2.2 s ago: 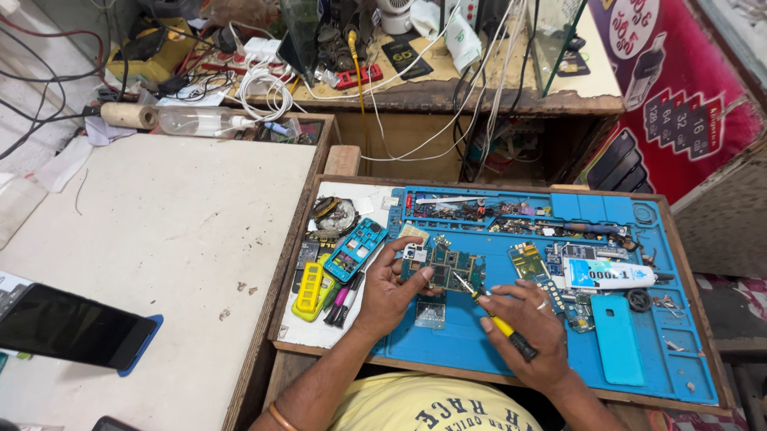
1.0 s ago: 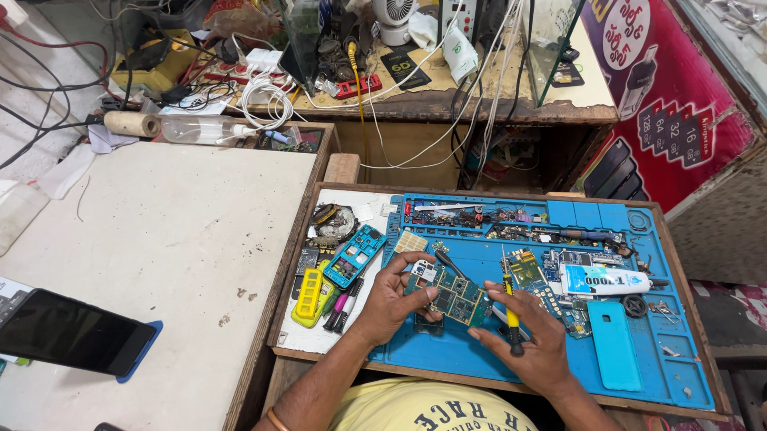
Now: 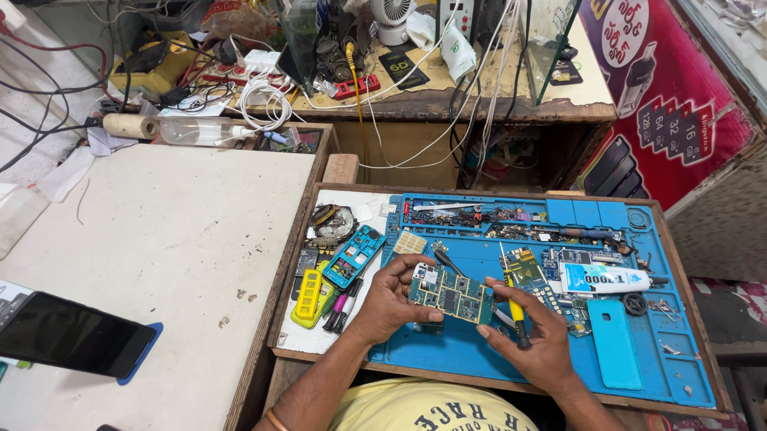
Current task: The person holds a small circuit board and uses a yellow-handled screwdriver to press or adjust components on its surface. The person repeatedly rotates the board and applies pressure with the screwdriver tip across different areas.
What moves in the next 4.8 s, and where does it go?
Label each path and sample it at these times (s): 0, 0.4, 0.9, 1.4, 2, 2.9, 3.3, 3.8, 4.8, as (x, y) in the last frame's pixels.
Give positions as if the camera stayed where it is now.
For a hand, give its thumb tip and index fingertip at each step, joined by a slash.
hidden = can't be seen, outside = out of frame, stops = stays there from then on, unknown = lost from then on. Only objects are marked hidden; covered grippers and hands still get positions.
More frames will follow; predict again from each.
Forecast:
green circuit board: (453, 295) (454, 296) (454, 295) (454, 294) (459, 300) (440, 262) (453, 279) (453, 282) (445, 271)
yellow-handled screwdriver: (515, 306) (518, 305) (518, 307) (519, 308) (517, 316) (526, 321) (515, 325) (505, 322) (484, 332)
left hand: (440, 317)/(434, 262) (440, 319)/(435, 267) (441, 319)/(437, 265) (440, 317)/(438, 262) (429, 276)/(432, 277) (420, 262)/(426, 262) (439, 288)/(441, 275) (440, 290)/(441, 273) (436, 286)/(431, 269)
right hand: (482, 333)/(494, 288) (481, 335)/(496, 288) (479, 334)/(496, 289) (479, 334)/(496, 290) (479, 334)/(499, 301) (505, 318)/(505, 295) (503, 324)/(500, 299) (493, 324)/(491, 299) (477, 339)/(473, 314)

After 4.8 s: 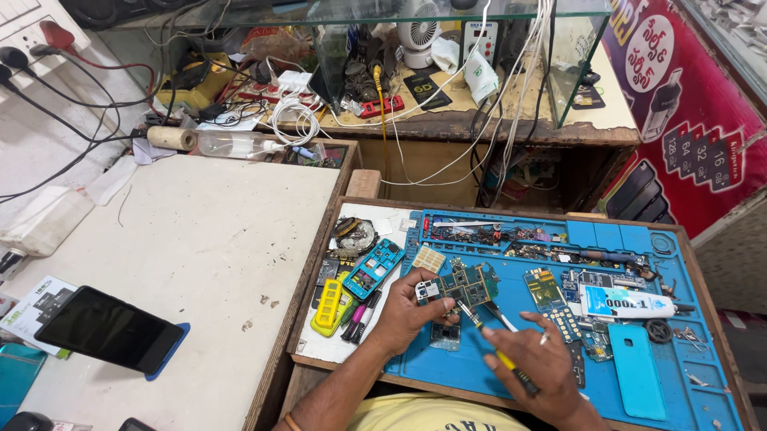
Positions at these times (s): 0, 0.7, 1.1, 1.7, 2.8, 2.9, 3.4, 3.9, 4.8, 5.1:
green circuit board: (460, 287) (462, 294) (463, 295) (460, 285) (465, 276) (459, 272) (466, 288) (445, 274) (453, 301) (452, 303)
yellow-handled screwdriver: (499, 351) (506, 343) (510, 338) (498, 349) (497, 348) (496, 353) (508, 345) (501, 357) (500, 356) (506, 347)
left hand: (451, 302)/(446, 285) (452, 307)/(446, 292) (454, 310)/(446, 293) (448, 300)/(446, 283) (447, 297)/(449, 279) (442, 291)/(445, 277) (448, 300)/(452, 284) (429, 281)/(433, 271) (436, 284)/(441, 289) (437, 287)/(441, 293)
right hand: (491, 358)/(488, 332) (497, 347)/(495, 319) (501, 341)/(497, 315) (491, 354)/(487, 327) (490, 353)/(484, 327) (490, 357)/(483, 333) (497, 348)/(494, 321) (492, 358)/(483, 336) (493, 358)/(483, 337) (500, 351)/(491, 332)

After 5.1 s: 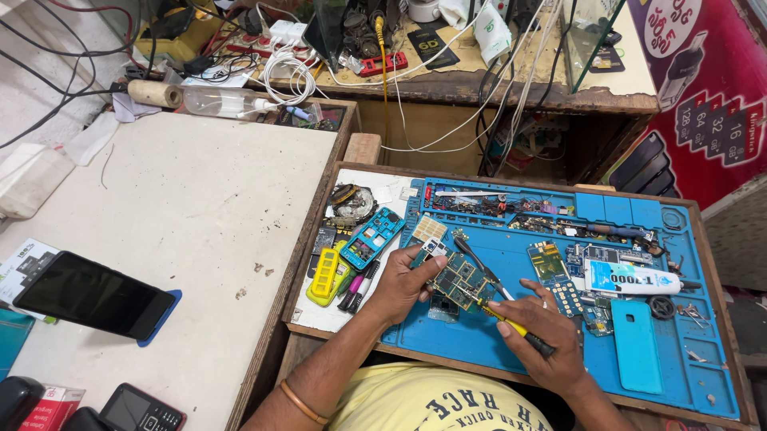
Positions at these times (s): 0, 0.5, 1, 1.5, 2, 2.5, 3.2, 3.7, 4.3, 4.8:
green circuit board: (457, 278) (457, 278) (452, 268) (450, 265) (447, 261) (456, 267) (471, 287) stops
yellow-handled screwdriver: (511, 323) (507, 325) (497, 330) (507, 325) (502, 324) (546, 303) (532, 304) (530, 305) (531, 305) (538, 297)
left hand: (442, 261)/(445, 267) (443, 261)/(446, 266) (436, 252)/(441, 254) (432, 251)/(439, 256) (430, 246)/(433, 252) (425, 242)/(437, 267) (437, 256)/(449, 280) (444, 261)/(451, 284) (448, 268)/(463, 265) (457, 302)/(462, 252)
right hand: (504, 327)/(495, 308) (496, 329)/(489, 306) (488, 334)/(483, 312) (495, 327)/(493, 304) (490, 327)/(486, 302) (525, 305)/(529, 281) (494, 328)/(520, 279) (492, 330)/(515, 283) (495, 328)/(515, 281) (507, 320)/(526, 276)

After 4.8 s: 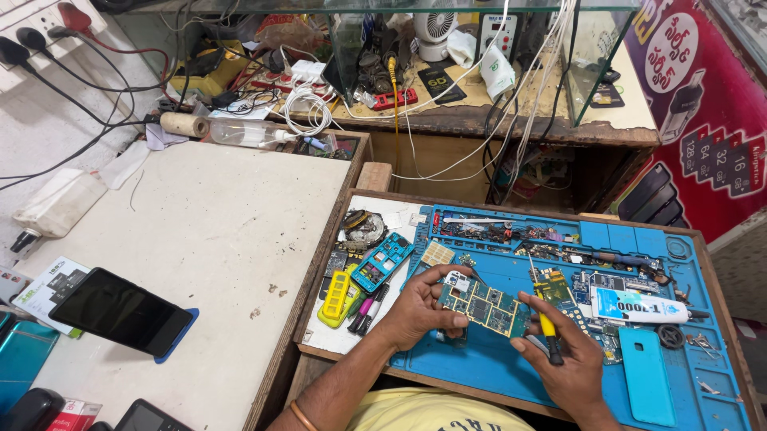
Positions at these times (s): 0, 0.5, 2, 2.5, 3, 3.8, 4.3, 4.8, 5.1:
green circuit board: (483, 306) (484, 308) (469, 270) (481, 272) (476, 270) (491, 293) (478, 297) (474, 292) (464, 294)
yellow-handled screwdriver: (545, 320) (544, 319) (553, 319) (522, 339) (520, 341) (524, 337) (513, 344) (515, 343) (525, 337)
left hand: (464, 322)/(469, 274) (464, 327)/(468, 278) (423, 259)/(446, 245) (445, 276)/(461, 255) (443, 272)/(457, 254) (456, 287)/(472, 270) (445, 271)/(464, 264) (440, 269)/(458, 262) (441, 269)/(453, 260)
right hand: (514, 343)/(533, 299) (515, 345)/(533, 299) (534, 331)/(541, 298) (517, 346)/(512, 312) (516, 346)/(507, 317) (517, 344)/(514, 311) (510, 352)/(500, 324) (512, 350)/(503, 321) (518, 342)/(513, 311)

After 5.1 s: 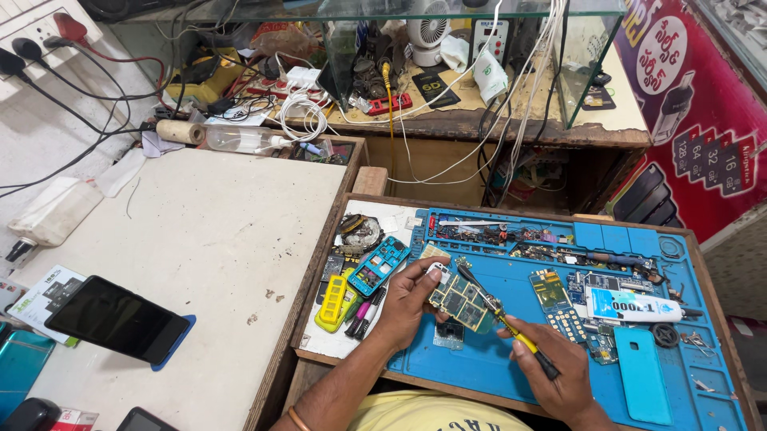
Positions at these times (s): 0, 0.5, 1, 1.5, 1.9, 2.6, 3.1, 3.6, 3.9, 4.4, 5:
green circuit board: (460, 297) (460, 287) (456, 280) (457, 285) (459, 281) (450, 272) (485, 298) (484, 308) (483, 309) (483, 300) (478, 303)
yellow-handled screwdriver: (521, 339) (510, 346) (502, 354) (516, 354) (520, 348) (528, 318) (523, 330) (506, 332) (502, 333) (493, 321) (510, 325)
left hand: (437, 271)/(449, 262) (437, 272)/(441, 259) (431, 267)/(436, 256) (435, 269)/(439, 259) (435, 267)/(439, 257) (432, 265)/(432, 244) (469, 308)/(472, 294) (476, 320)/(480, 308) (475, 318)/(479, 309) (476, 319)/(475, 307) (472, 316)/(473, 295)
right hand: (515, 344)/(509, 313) (510, 352)/(497, 327) (505, 361)/(493, 342) (513, 358)/(503, 335) (518, 353)/(506, 331) (510, 343)/(509, 319) (520, 352)/(503, 329) (508, 355)/(490, 333) (505, 355)/(490, 337) (509, 347)/(494, 326) (514, 337)/(510, 314)

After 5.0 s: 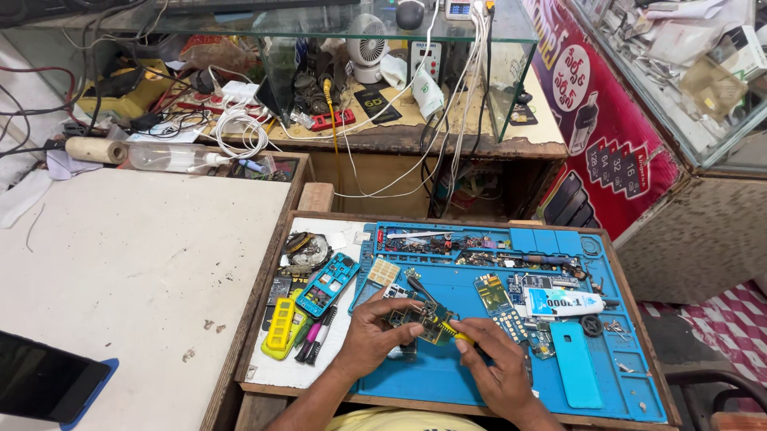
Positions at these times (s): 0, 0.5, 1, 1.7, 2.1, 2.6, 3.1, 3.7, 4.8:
right hand: (461, 345)/(455, 323) (454, 347)/(450, 325) (457, 346)/(456, 325) (456, 351)/(453, 332) (455, 350)/(452, 331) (451, 355)/(451, 338) (456, 351)/(453, 331) stops

